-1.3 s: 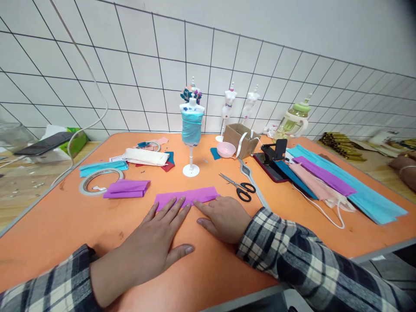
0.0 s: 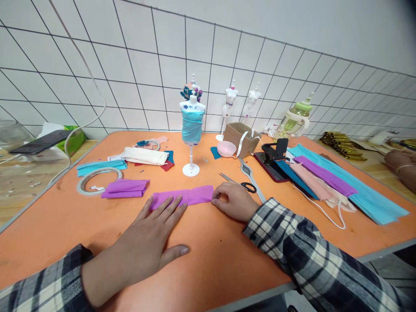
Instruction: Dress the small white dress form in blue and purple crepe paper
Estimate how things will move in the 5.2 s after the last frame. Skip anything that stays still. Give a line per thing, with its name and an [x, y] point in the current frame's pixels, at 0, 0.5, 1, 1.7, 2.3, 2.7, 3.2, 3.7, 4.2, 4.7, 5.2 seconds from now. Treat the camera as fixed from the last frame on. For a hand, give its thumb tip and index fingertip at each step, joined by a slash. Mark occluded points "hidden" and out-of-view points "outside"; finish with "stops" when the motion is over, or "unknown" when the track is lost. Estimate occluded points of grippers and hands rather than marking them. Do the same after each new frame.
purple crepe paper strip: [184, 196] [185, 198] [182, 194] [185, 195] [188, 194] [189, 194] [193, 205] [189, 216] [178, 199] [165, 175] [193, 153]
small white dress form wrapped in blue paper: [192, 132] [192, 132] [192, 132] [192, 132] [192, 132] [192, 132] [192, 132] [192, 132] [192, 132] [180, 145] [188, 128]
left hand: [185, 251]/[189, 205] [186, 243]/[193, 209] [184, 236]/[187, 203] [185, 241]/[188, 203] [178, 233]/[178, 197] [168, 221]/[165, 193] [178, 218]/[182, 205] [173, 218]/[179, 222] [190, 135]/[179, 121] [191, 148]/[194, 148] [166, 127]/[189, 166]
right hand: [215, 199]/[215, 201] [220, 200]/[218, 199] [208, 213]/[203, 200] [199, 230]/[193, 196] [205, 216]/[198, 198] [206, 215]/[198, 197] [210, 206]/[207, 209] [187, 223]/[185, 214] [186, 202]/[181, 194] [174, 171]/[176, 157] [197, 146]/[223, 139]

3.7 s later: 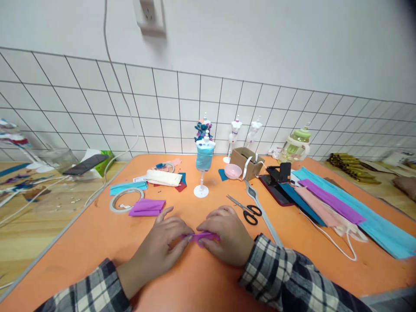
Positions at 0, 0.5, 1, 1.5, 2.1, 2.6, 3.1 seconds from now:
purple crepe paper strip: [202, 236] [195, 220] [191, 204] [210, 188] [207, 186] [204, 188] [210, 195]
small white dress form wrapped in blue paper: [204, 161] [204, 161] [199, 179] [207, 172] [202, 174] [193, 175] [195, 183]
left hand: [188, 237]/[193, 240] [204, 164]/[194, 150] [207, 181]/[208, 178] [195, 174]/[206, 196] [192, 167]/[193, 193] [184, 162]/[186, 194] [195, 167]/[191, 195]
right hand: [200, 242]/[198, 234] [201, 223]/[197, 216] [197, 201]/[197, 190] [212, 183]/[230, 178] [213, 182]/[223, 174] [216, 183]/[212, 171] [218, 185]/[216, 187]

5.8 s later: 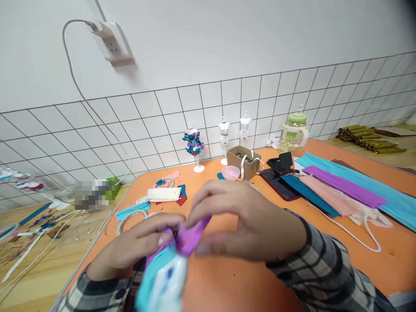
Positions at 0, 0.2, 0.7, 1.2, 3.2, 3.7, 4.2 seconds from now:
purple crepe paper strip: [188, 239] [175, 221] [191, 235] [180, 224] [153, 308] outside [173, 241]
small white dress form wrapped in blue paper: [166, 264] [178, 219] [185, 230] [178, 218] hidden hidden [168, 232]
left hand: [178, 220]/[172, 224] [178, 210]/[173, 216] [191, 232]/[191, 220] [171, 213]/[176, 214] unknown
right hand: [192, 242]/[191, 236] [200, 199]/[202, 196] [203, 223]/[200, 222] [188, 240]/[198, 212] [136, 295]/[138, 293] [125, 307]/[122, 278] [166, 227]/[149, 221]

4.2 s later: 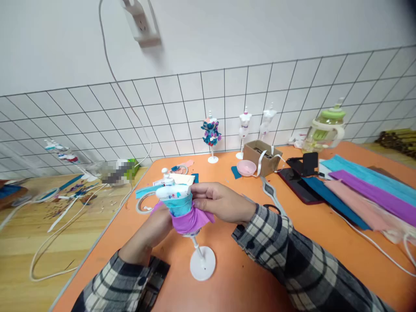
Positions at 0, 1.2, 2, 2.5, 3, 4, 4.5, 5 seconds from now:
purple crepe paper strip: [190, 221] [182, 222] [175, 226] [170, 236] [174, 235] [206, 206] [206, 219] [205, 229]
small white dress form wrapped in blue paper: [184, 212] [173, 208] [166, 211] [163, 224] [183, 215] [207, 205] [209, 218] [207, 229]
left hand: [182, 198]/[191, 193] [175, 201]/[177, 211] [169, 208]/[175, 209] [155, 222]/[182, 195] unknown
right hand: [186, 207]/[171, 199] [187, 211]/[187, 213] [181, 219]/[181, 216] [179, 218]/[178, 216] [180, 215]/[180, 217] [208, 196]/[219, 192] [212, 213]/[222, 207] [218, 237]/[208, 223]

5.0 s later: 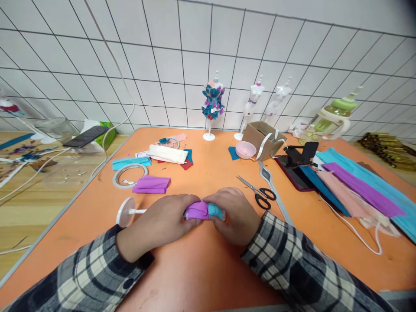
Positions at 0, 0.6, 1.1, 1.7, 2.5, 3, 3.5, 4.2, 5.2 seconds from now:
purple crepe paper strip: [198, 211] [197, 213] [201, 212] [203, 213] [205, 213] [206, 213] [203, 213] [204, 200] [206, 197]
small white dress form wrapped in blue paper: [200, 211] [201, 213] [204, 212] [205, 213] [206, 213] [206, 213] [205, 213] [207, 200] [207, 197]
left hand: [199, 218]/[199, 210] [200, 220]/[204, 208] [202, 219]/[204, 206] [205, 219]/[207, 210] [206, 217]/[208, 206] [206, 216]/[211, 209] [201, 220]/[207, 206] [185, 208]/[194, 211] [198, 207]/[201, 203]
right hand: [212, 219]/[202, 204] [209, 217]/[205, 212] [210, 211]/[207, 209] [213, 210]/[207, 211] [212, 206]/[208, 204] [215, 207]/[211, 210] [212, 214]/[209, 208] [218, 205]/[214, 207] [211, 199]/[212, 199]

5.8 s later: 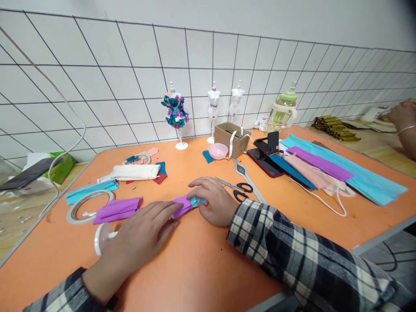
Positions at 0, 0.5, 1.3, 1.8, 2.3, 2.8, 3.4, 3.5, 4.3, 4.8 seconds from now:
purple crepe paper strip: [183, 206] [177, 215] [190, 227] [189, 223] [190, 230] [190, 227] [188, 229] [188, 229] [184, 228] [188, 222]
small white dress form wrapped in blue paper: [185, 205] [180, 215] [194, 235] [192, 230] [193, 235] [193, 233] [191, 232] [190, 231] [187, 228] [190, 226]
left hand: [174, 223]/[181, 209] [179, 222]/[169, 193] [187, 243]/[194, 223] [189, 237]/[195, 219] [192, 241]/[197, 222] [194, 242]/[196, 222] [194, 240]/[195, 221] [194, 239]/[194, 223] [192, 238]/[183, 215] [188, 231]/[189, 218]
right hand: [201, 203]/[187, 199] [192, 219]/[185, 193] [192, 201]/[195, 209] [195, 198]/[198, 211] [194, 201]/[198, 210] [194, 208]/[192, 209] [192, 210]/[184, 212] [191, 214]/[182, 216] [195, 211]/[187, 213] [199, 200]/[199, 199]

